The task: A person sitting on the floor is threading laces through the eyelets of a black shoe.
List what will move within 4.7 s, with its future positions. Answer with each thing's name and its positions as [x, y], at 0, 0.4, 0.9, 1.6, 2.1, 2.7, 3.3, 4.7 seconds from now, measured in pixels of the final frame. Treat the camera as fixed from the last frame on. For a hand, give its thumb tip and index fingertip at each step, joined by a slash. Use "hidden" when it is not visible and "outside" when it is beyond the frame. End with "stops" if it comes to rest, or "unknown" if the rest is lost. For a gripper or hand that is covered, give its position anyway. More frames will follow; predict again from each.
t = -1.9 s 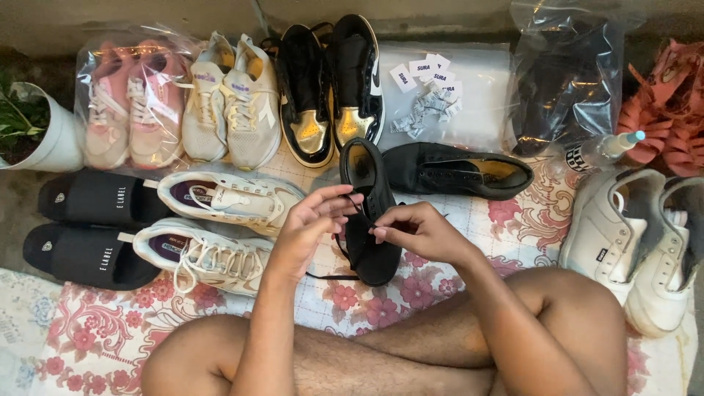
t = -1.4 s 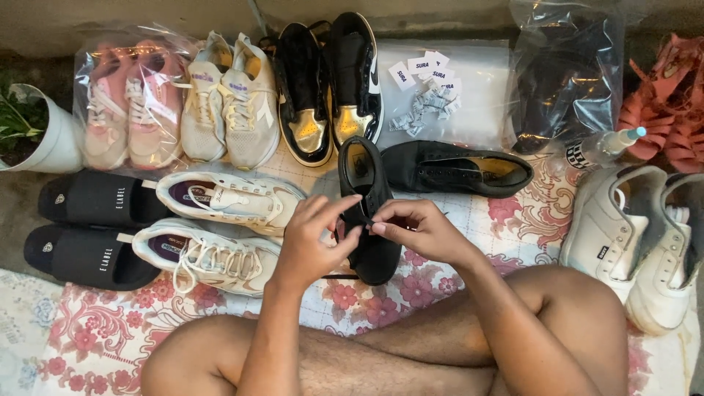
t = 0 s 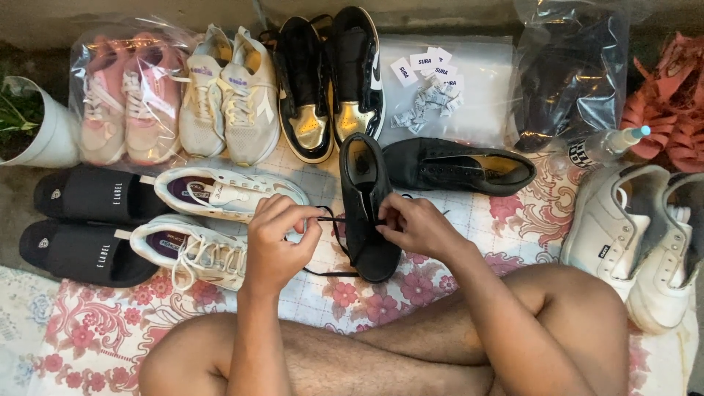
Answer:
black shoelace: [333, 225] [333, 230] [289, 237] [302, 218] [302, 221] [301, 220] [300, 220] [305, 215]
left hand: [312, 214]/[324, 215] [327, 233]/[338, 220] [357, 233]/[353, 223] [364, 226]/[363, 232] [372, 232]/[370, 233] [360, 220]/[357, 221] [341, 209]/[349, 212] [349, 221]/[361, 233]
right hand: [384, 232]/[380, 220] [385, 231]/[384, 229] [385, 229]/[384, 217] [372, 229]/[367, 218] [378, 236]/[371, 227] [384, 250]/[381, 244] [388, 254]/[383, 248] [405, 272]/[401, 280]

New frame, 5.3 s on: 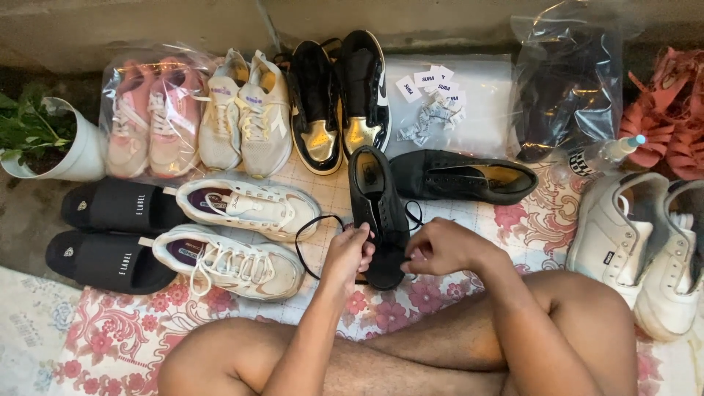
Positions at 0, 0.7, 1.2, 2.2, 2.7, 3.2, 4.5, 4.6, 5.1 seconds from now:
black shoelace: [317, 220] [317, 221] [416, 226] [435, 231] [422, 235] [445, 217] [448, 218] [448, 223] [449, 228]
left hand: [365, 225]/[371, 236] [365, 222]/[371, 235] [358, 220]/[362, 228] [360, 222]/[361, 225] [366, 226]/[366, 227] [373, 221]/[345, 211] [363, 238]/[373, 218] stops
right hand: [409, 265]/[412, 263] [406, 239]/[406, 237] [432, 234]/[435, 234] [477, 238]/[476, 241] [435, 242]/[437, 229] [394, 239]/[396, 237] [396, 242]/[387, 226] [389, 238]/[380, 227] [385, 230]/[383, 226]

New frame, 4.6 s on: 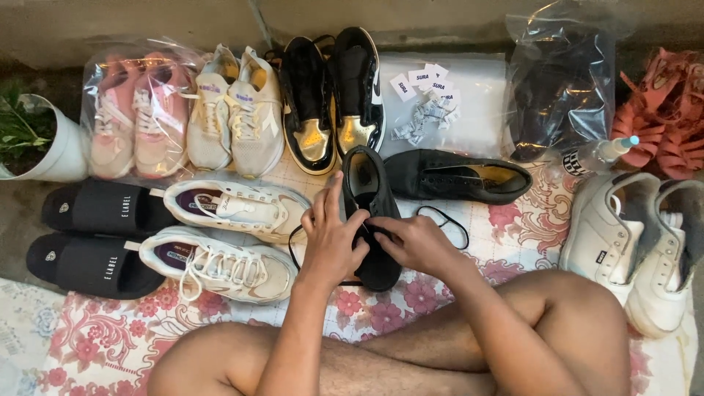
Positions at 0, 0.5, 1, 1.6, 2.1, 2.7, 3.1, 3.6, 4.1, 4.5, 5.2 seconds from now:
black shoelace: [442, 220] [443, 224] [442, 223] [442, 223] [441, 218] [406, 222] [442, 224] [442, 219] [439, 214] [437, 211] [324, 258]
left hand: [359, 236]/[364, 216] [361, 232]/[365, 217] [367, 231]/[368, 216] [368, 244]/[367, 228] [369, 243]/[368, 227] [367, 238]/[369, 225] [361, 241]/[368, 224] [366, 243]/[368, 228] [370, 228]/[368, 228] [370, 225]/[370, 226] [307, 315]/[297, 301]
right hand: [383, 236]/[373, 224] [378, 227]/[376, 223] [387, 227]/[393, 226] [380, 233]/[391, 244] [382, 247]/[389, 249] [394, 225]/[398, 222] [374, 249]/[390, 253] [385, 238]/[397, 247] [391, 253]/[401, 255] [397, 253]/[404, 255] [403, 244]/[411, 243]

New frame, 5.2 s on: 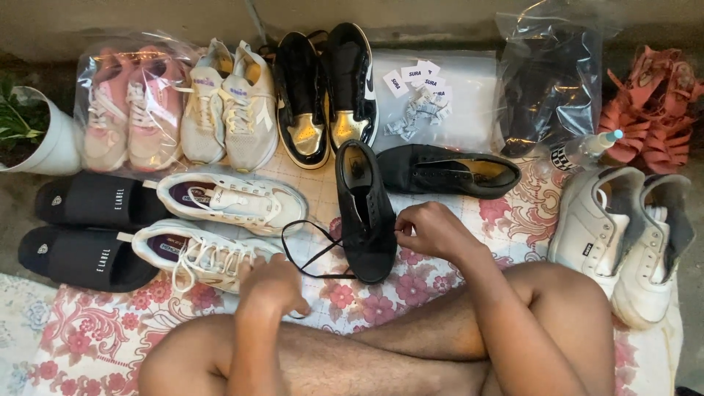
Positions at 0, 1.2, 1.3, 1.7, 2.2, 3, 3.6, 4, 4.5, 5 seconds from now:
black shoelace: [319, 251] [327, 298] [329, 297] [384, 253] [386, 258] [389, 242] [392, 259] [351, 264] [348, 269] [349, 271]
left hand: [302, 308]/[292, 294] [359, 254]/[356, 243] [365, 240]/[368, 223] [366, 232]/[367, 218] [362, 224]/[364, 222] [364, 214]/[375, 209] [378, 260]/[384, 266] [329, 256]/[332, 260] [324, 259]/[329, 262] [325, 245]/[329, 247]
right hand: [396, 238]/[405, 236] [395, 235]/[397, 230] [395, 245]/[397, 241] [406, 252]/[411, 254] [410, 267]/[413, 269] [424, 248]/[425, 254] [410, 250]/[413, 260] [410, 254]/[416, 270] [419, 275]/[428, 290] [431, 294]/[441, 314]

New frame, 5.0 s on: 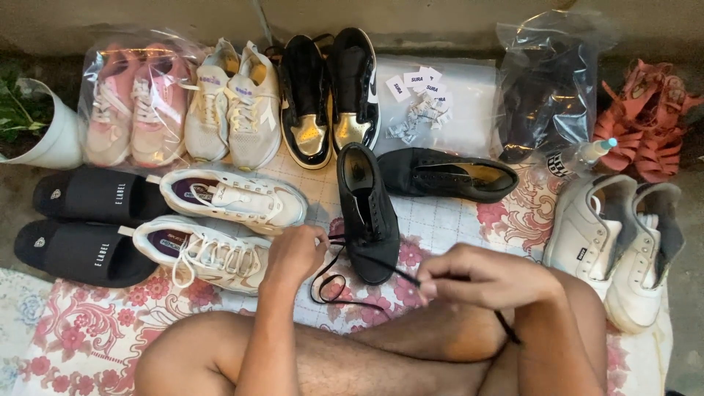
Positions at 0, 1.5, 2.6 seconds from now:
black shoelace: [347, 267] [348, 261] [376, 299]
left hand: [323, 243]/[327, 245] [351, 340]/[336, 338] [383, 232]/[391, 241]
right hand: [427, 288]/[437, 307] [414, 216]/[418, 217] [400, 225]/[406, 192]

